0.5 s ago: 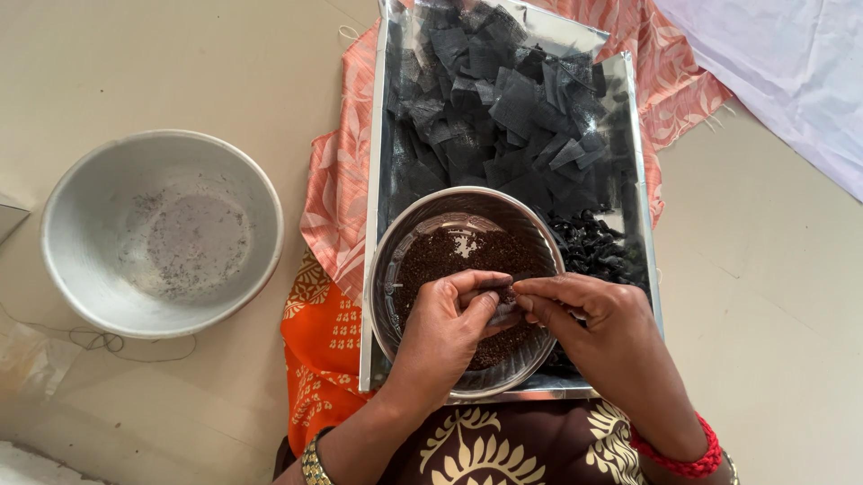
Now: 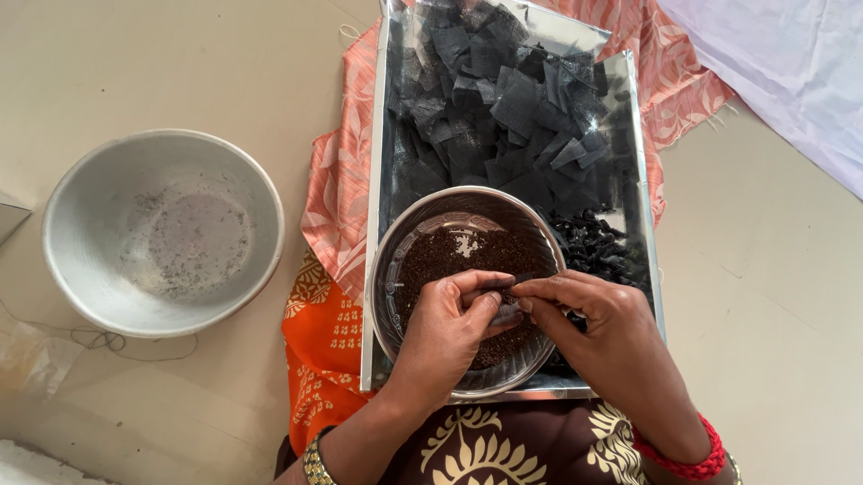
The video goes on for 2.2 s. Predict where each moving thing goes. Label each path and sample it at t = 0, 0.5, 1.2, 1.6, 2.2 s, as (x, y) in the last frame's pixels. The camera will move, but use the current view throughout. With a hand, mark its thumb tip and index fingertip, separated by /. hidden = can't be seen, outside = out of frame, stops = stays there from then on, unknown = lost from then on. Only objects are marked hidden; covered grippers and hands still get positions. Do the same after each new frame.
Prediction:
small black paper piece: (506, 292) (501, 298) (515, 289) (522, 296) (538, 301)
left hand: (500, 291)/(517, 281) (488, 277)/(507, 267) (506, 287)/(517, 278) (510, 292)/(519, 287) (528, 302)/(530, 292)
right hand: (532, 304)/(520, 288) (547, 304)/(536, 262) (534, 305)/(531, 289) (534, 301)/(535, 258) (548, 303)/(538, 289)

